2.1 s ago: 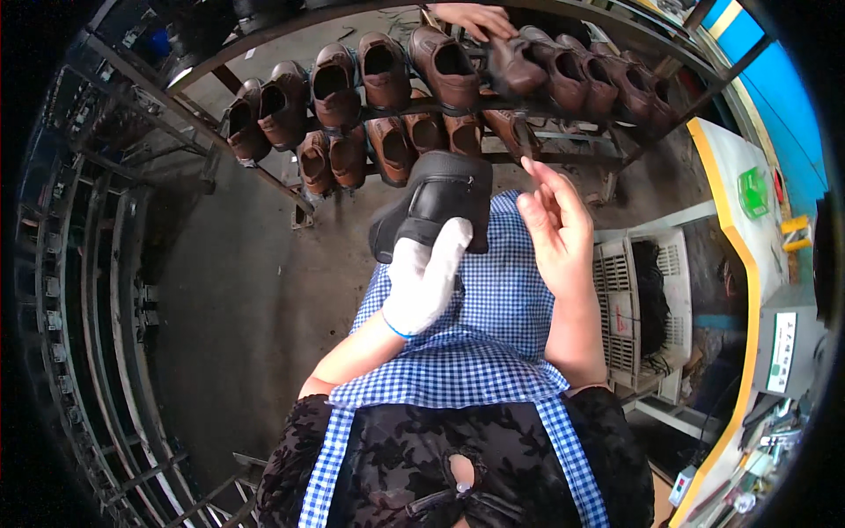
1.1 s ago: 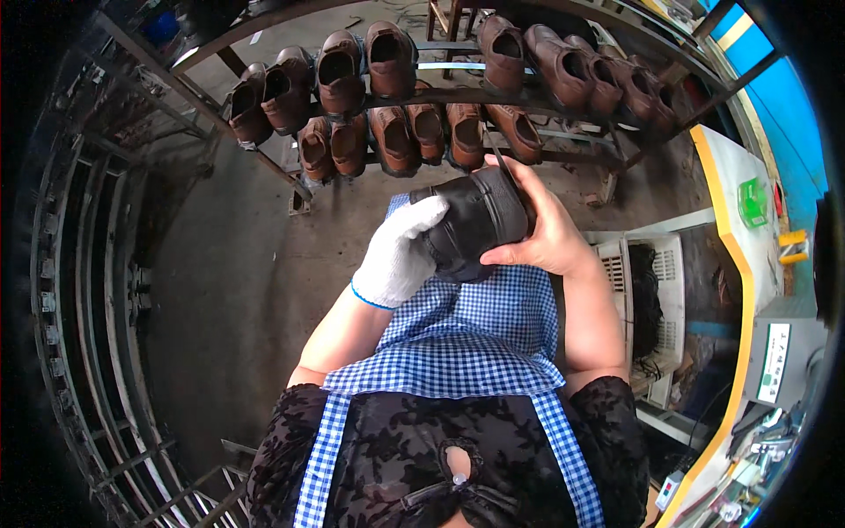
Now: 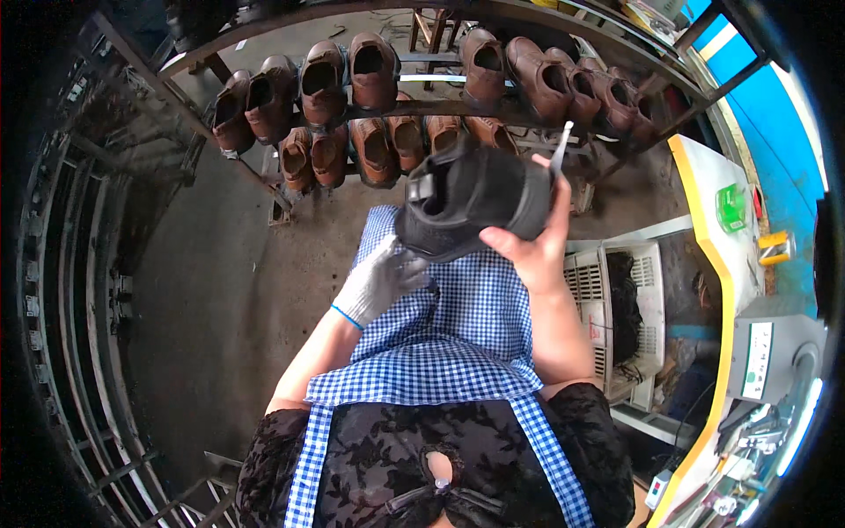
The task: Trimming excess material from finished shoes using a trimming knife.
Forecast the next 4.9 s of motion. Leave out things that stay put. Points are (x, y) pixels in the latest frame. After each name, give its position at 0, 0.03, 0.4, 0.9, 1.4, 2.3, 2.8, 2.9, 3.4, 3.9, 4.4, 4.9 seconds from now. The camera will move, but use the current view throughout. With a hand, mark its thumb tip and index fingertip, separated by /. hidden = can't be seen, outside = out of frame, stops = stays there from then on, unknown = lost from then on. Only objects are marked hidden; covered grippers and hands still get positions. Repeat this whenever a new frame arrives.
black leather shoe: (473, 201) (474, 198) (469, 183) (464, 207) (410, 215) (393, 237) (393, 236) (390, 238) (440, 209) (419, 212) (412, 218) (409, 232)
yellow-handled trimming knife: (556, 161) (560, 161) (542, 149) (517, 135) (487, 174) (432, 247) (454, 233) (475, 212) (530, 207) (501, 202) (507, 213) (492, 229)
left hand: (383, 230)/(402, 228) (386, 230)/(408, 229) (360, 198)/(394, 199) (435, 244)/(412, 185) (386, 208)/(395, 201) (421, 277)/(433, 251) (427, 265)/(429, 250) (421, 262)/(423, 249) (368, 206)/(397, 203) (353, 229)/(391, 218) (362, 244)/(383, 220) (374, 253)/(391, 224)
right hand: (473, 237)/(527, 161) (485, 230)/(537, 159) (544, 182)/(535, 173) (476, 201)/(501, 148) (469, 261)/(485, 203) (450, 241)/(437, 217) (456, 228)/(468, 213) (472, 214)/(485, 197) (479, 226)/(503, 182) (456, 221)/(480, 181) (517, 207)/(505, 187) (509, 227)/(518, 216)

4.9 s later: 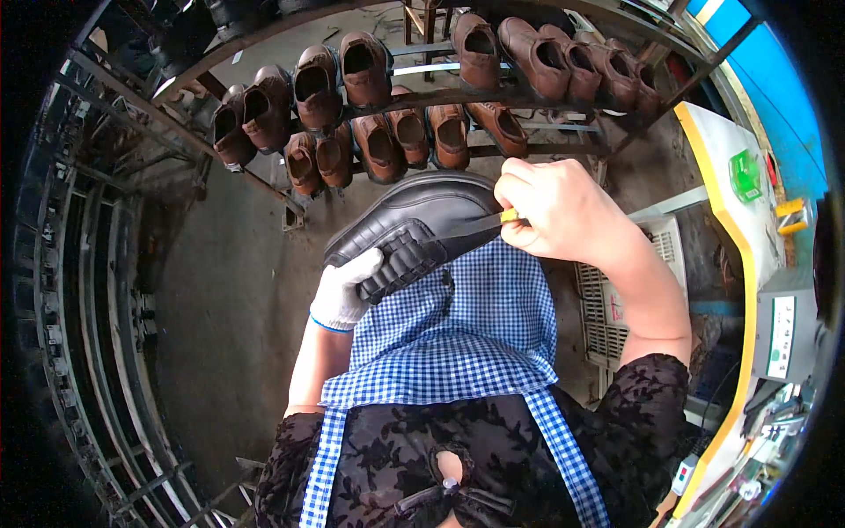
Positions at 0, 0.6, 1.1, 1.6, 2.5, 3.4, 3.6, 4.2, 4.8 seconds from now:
black leather shoe: (412, 231) (415, 225) (411, 232) (411, 228) (422, 244) (417, 232) (411, 232) (421, 248) (414, 219)
yellow-handled trimming knife: (494, 220) (504, 217) (491, 224) (502, 224) (497, 242) (509, 229) (503, 235) (499, 254) (528, 223)
left hand: (377, 256)/(394, 224) (367, 251)/(386, 226) (371, 255)/(390, 229) (363, 254)/(382, 226) (376, 263)/(395, 240) (370, 256)/(388, 228) (371, 262)/(387, 230) (379, 264)/(395, 241) (358, 242)/(380, 223)
right hand: (512, 217)/(520, 205) (516, 214)/(509, 199) (507, 219)/(514, 205) (507, 221)/(508, 205) (515, 234)/(520, 222) (513, 226)/(509, 210) (513, 232)/(513, 218) (512, 248)/(520, 233) (496, 234)/(511, 216)

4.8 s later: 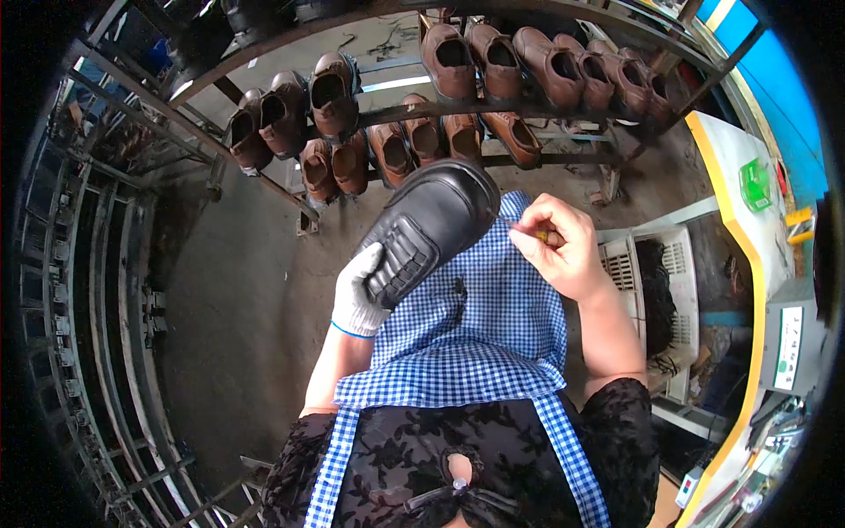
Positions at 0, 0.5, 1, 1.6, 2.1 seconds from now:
black leather shoe: (428, 227) (437, 252) (419, 299) stops
yellow-handled trimming knife: (539, 234) (505, 221) (471, 252) (473, 259) (484, 264)
left hand: (372, 248)/(394, 230) (370, 307)/(375, 297) (437, 283)/(421, 227) (448, 289)/(432, 236) (442, 291)/(428, 238)
right hand: (507, 243)/(522, 226) (460, 234)/(475, 190) (492, 268)/(479, 245) (505, 274)/(483, 256) (516, 279)/(496, 265)

